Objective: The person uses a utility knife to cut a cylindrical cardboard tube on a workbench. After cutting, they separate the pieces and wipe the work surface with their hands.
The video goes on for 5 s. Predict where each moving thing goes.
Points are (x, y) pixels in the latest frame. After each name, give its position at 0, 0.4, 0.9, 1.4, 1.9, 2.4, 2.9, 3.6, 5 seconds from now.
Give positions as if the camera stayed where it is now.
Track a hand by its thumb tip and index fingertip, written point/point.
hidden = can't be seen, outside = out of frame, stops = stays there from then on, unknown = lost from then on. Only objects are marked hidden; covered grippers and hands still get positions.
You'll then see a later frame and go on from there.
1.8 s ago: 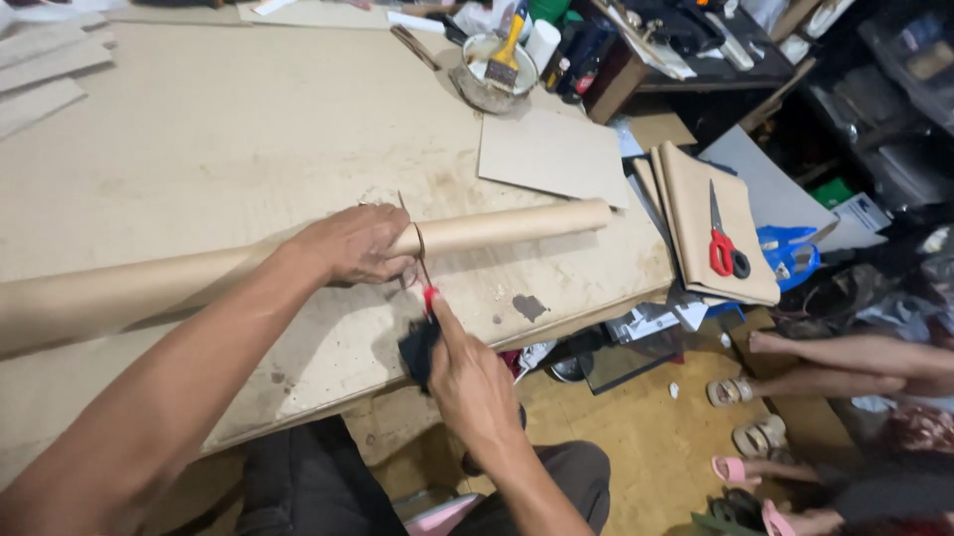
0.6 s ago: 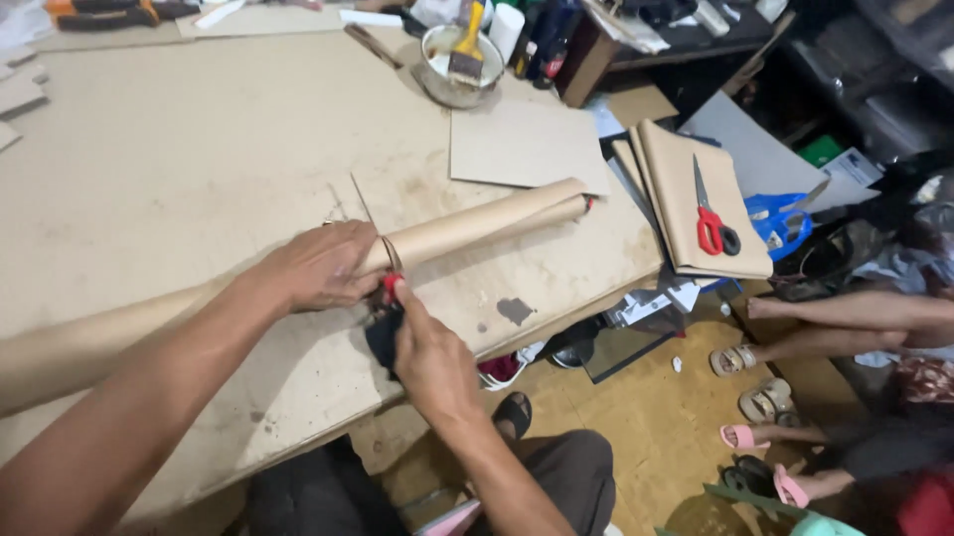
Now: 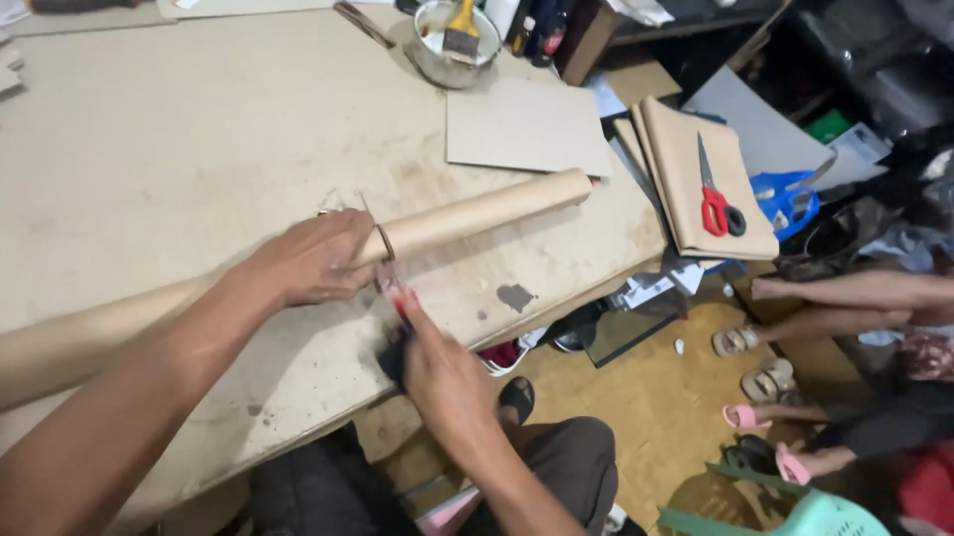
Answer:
long brown paper roll: (127, 323) (125, 320) (132, 310) (116, 317) (121, 316) (127, 317) (113, 328) (95, 338) (139, 328)
short brown paper roll: (489, 211) (484, 211) (475, 203) (482, 211) (482, 216) (478, 206) (471, 200) (479, 214) (471, 206)
saw blade with red and black cloth-wrapped handle: (401, 305) (392, 287) (369, 316) (388, 270) (411, 319) (395, 292) (382, 257) (385, 269) (388, 272)
left hand: (379, 270)/(362, 251) (376, 266)/(357, 248) (366, 259)/(352, 241) (375, 266)/(355, 246) (371, 272)/(351, 253) (370, 264)/(350, 246) (366, 264)/(348, 242) (366, 280)/(343, 247) (366, 277)/(338, 251)
right hand: (416, 351)/(405, 294) (407, 330)/(391, 280) (381, 368)/(374, 320) (391, 300)/(390, 268) (412, 350)/(412, 331) (401, 324)/(395, 296) (381, 280)/(383, 282) (385, 294)/(389, 290) (382, 300)/(385, 298)

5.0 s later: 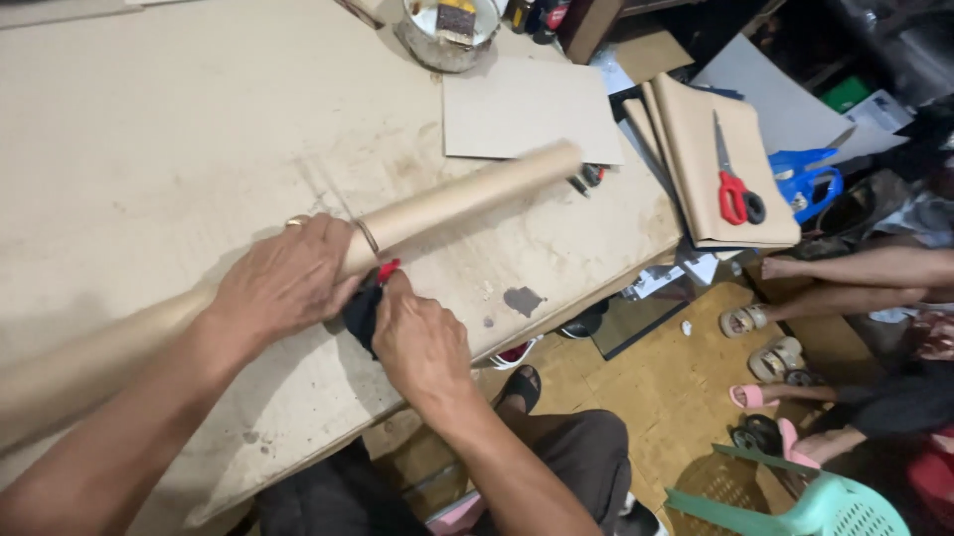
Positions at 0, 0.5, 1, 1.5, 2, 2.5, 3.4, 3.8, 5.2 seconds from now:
long brown paper roll: (119, 345) (113, 344) (104, 340) (96, 351) (95, 358) (92, 356) (67, 358) (28, 344) (64, 353)
short brown paper roll: (474, 197) (472, 190) (480, 191) (476, 198) (472, 206) (472, 198) (456, 189) (448, 192) (440, 178)
saw blade with red and black cloth-wrapped handle: (386, 272) (399, 289) (423, 316) (381, 262) (387, 278) (427, 324) (367, 260) (356, 257) (346, 240)
left hand: (363, 278)/(332, 249) (353, 266)/(326, 242) (366, 264)/(340, 238) (358, 274)/(337, 248) (355, 275)/(336, 243) (355, 272)/(333, 243) (341, 262)/(319, 233) (328, 259)/(307, 226) (327, 257)/(307, 232)
right hand: (381, 304)/(385, 299) (404, 306)/(403, 296) (438, 342)/(431, 349) (382, 292)/(385, 291) (393, 298)/(390, 292) (441, 349)/(437, 362) (370, 286)/(378, 293) (357, 277)/(365, 298) (342, 261)/(346, 268)

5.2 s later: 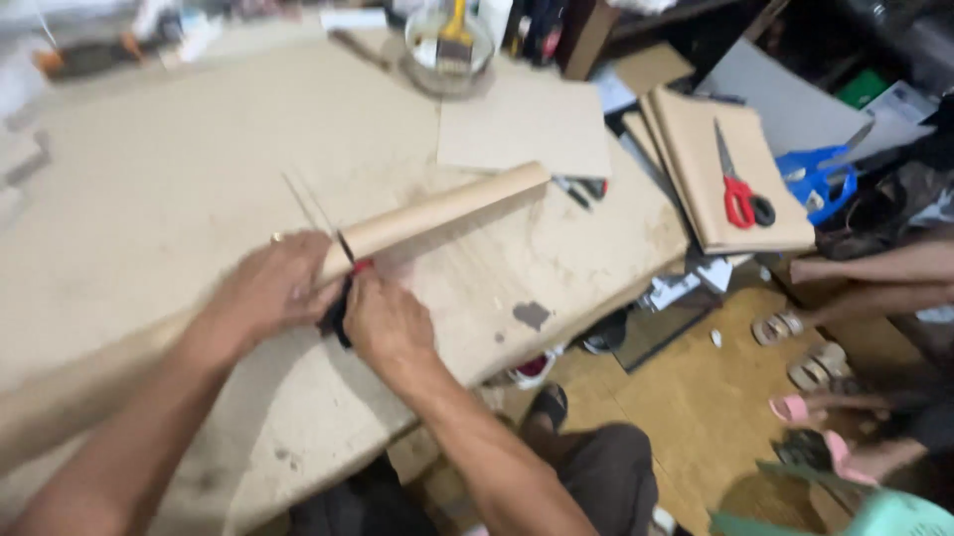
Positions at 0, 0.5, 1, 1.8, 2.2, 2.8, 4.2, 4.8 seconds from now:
long brown paper roll: (112, 375) (104, 368) (85, 369) (109, 352) (92, 374) (65, 345) (113, 359) (106, 363)
short brown paper roll: (447, 208) (453, 220) (457, 221) (459, 230) (466, 236) (441, 210) (450, 226) (448, 232)
saw blade with red and black cloth-wrapped handle: (361, 268) (370, 279) (365, 277) (393, 326) (376, 291) (355, 262) (389, 322) (387, 332)
left hand: (344, 285)/(326, 262) (353, 286)/(332, 263) (339, 292)/(324, 263) (344, 296)/(322, 260) (346, 302)/(333, 269) (329, 270)/(311, 247) (340, 291)/(316, 268) (340, 295)/(315, 275)
right hand: (357, 288)/(362, 294) (371, 300)/(380, 323) (366, 296)/(374, 315) (392, 364)/(399, 375) (365, 314)/(383, 331) (354, 282)/(363, 291) (376, 354)/(387, 371) (383, 366)/(392, 374)

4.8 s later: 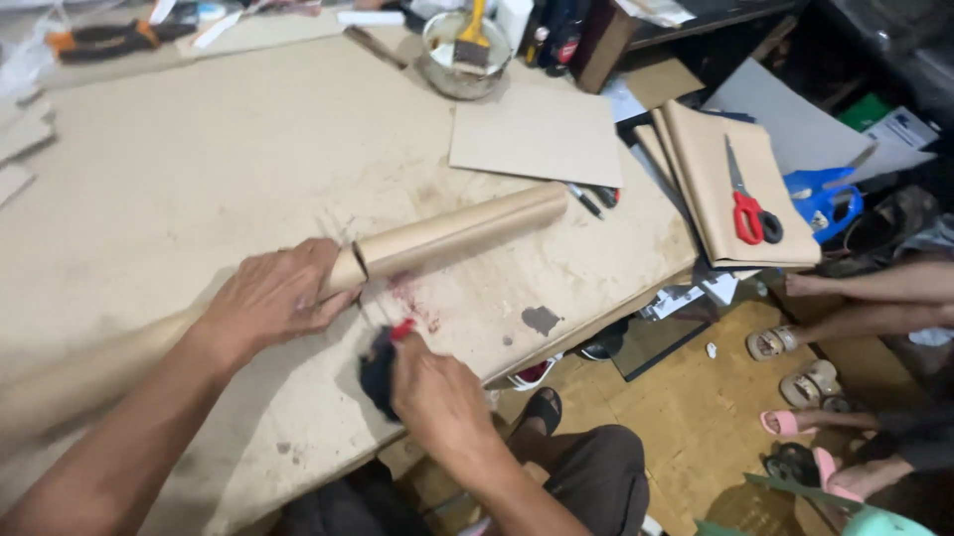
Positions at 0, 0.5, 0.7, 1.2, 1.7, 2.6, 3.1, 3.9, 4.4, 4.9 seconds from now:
long brown paper roll: (119, 357) (124, 374) (126, 354) (115, 373) (112, 371) (104, 376) (102, 383) (109, 380) (115, 364) (137, 359)
saw blade with red and black cloth-wrapped handle: (400, 331) (380, 303) (408, 337) (381, 290) (413, 343) (386, 296) (403, 326) (360, 315) (360, 318) (409, 332)
left hand: (353, 292)/(327, 271) (344, 283)/(325, 263) (351, 288)/(328, 269) (345, 293)/(332, 263) (355, 297)/(334, 271) (345, 291)/(322, 267) (354, 292)/(326, 269) (417, 268)/(372, 168) (406, 269)/(364, 241) (415, 274)/(374, 254)
right hand: (396, 365)/(403, 372) (380, 326)/(387, 337) (397, 367)/(407, 381) (382, 311)/(388, 319) (418, 364)/(423, 374) (383, 321)/(383, 322) (412, 324)/(404, 368) (381, 312)/(387, 335) (382, 308)/(389, 327) (404, 358)/(412, 367)

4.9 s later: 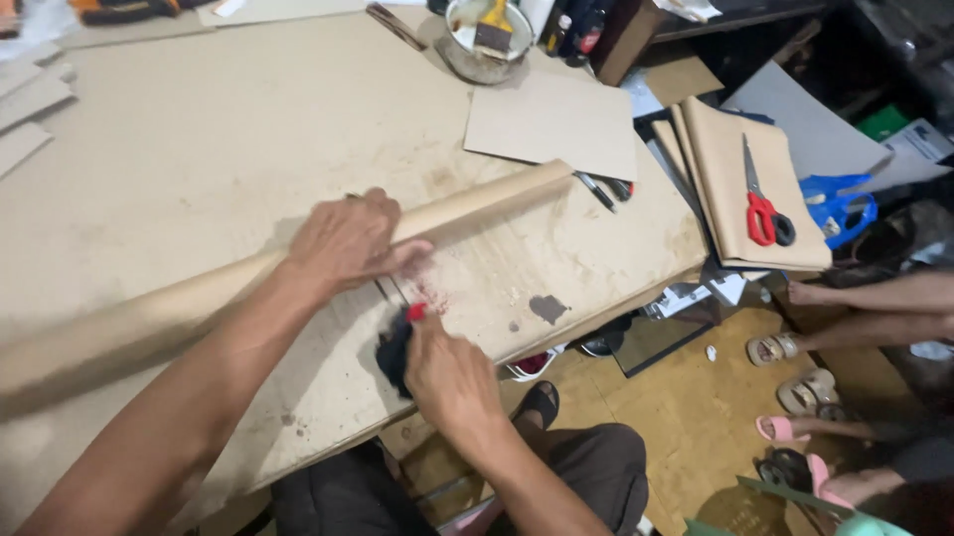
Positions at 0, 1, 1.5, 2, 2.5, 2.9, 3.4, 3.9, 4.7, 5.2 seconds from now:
long brown paper roll: (142, 323) (160, 321) (114, 327) outside outside outside (132, 47) (153, 66) (35, 289) (293, 427)
saw blade with red and black cloth-wrapped handle: (414, 313) (382, 288) (492, 377) (549, 241) (544, 241) (541, 242) (541, 240) (542, 239) (529, 236) (540, 236)
left hand: (423, 257)/(382, 235) (435, 252)/(394, 235) (391, 226)/(371, 198) (218, 329)/(230, 264) (147, 219)/(211, 220) (289, 243)/(297, 249) (251, 252)/(296, 250) (236, 242)/(269, 238) (380, 259)/(383, 253) (448, 406)/(471, 393)
right hand: (409, 338)/(416, 349) (398, 290)/(402, 303) (494, 391)/(494, 417) (546, 261)/(552, 242) (544, 260)/(555, 243) (539, 262)/(549, 243) (538, 262)/(550, 241) (540, 261)/(551, 240) (527, 254)/(539, 234) (567, 430)/(569, 337)

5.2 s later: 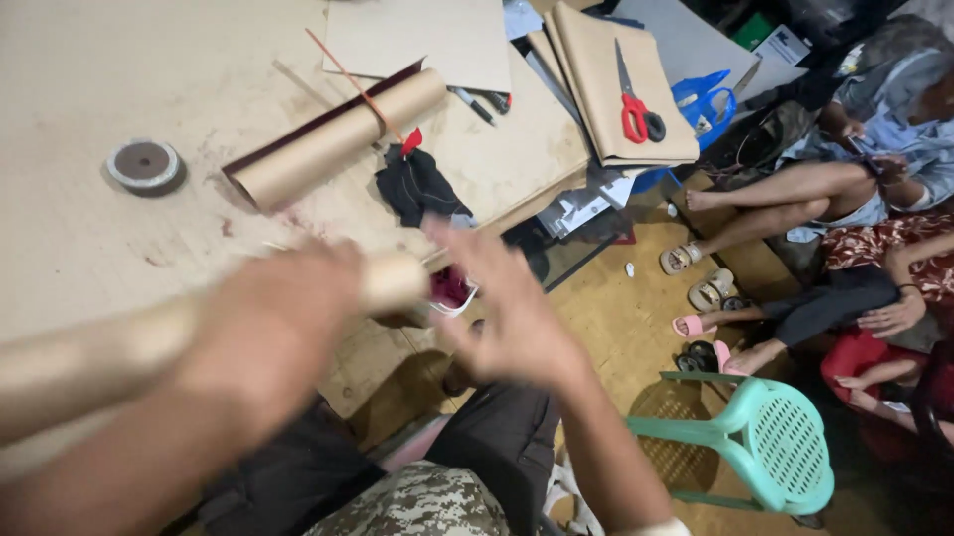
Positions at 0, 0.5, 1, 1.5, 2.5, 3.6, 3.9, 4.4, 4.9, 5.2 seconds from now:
long brown paper roll: (127, 350) (435, 429) (552, 282) (536, 232) (524, 250) (524, 250) (524, 250) (524, 250) hidden hidden
short brown paper roll: (340, 138) (340, 138) (340, 138) (340, 138) (207, 5) outside outside outside outside (77, 50)
saw blade with red and black cloth-wrapped handle: (410, 143) (410, 143) (410, 143) (410, 143) (455, 127) (450, 128) (451, 127) (448, 126) (435, 125) (421, 108)
left hand: (316, 313)/(341, 298) (392, 452)/(409, 411) (449, 361)/(461, 331) (338, 265)/(338, 242) (268, 84)/(213, 55) (202, 49)/outside outside outside (141, 42)/outside (59, 111)/(17, 59)
right hand: (436, 314)/(422, 221) (610, 411)/(600, 393) (571, 346)/(581, 315) (530, 251)/(551, 228) (447, 145)/(465, 117) (444, 147)/(460, 120) (443, 147)/(465, 119) (439, 148)/(457, 120) (435, 144)/(444, 119) (321, 148)/(309, 133)

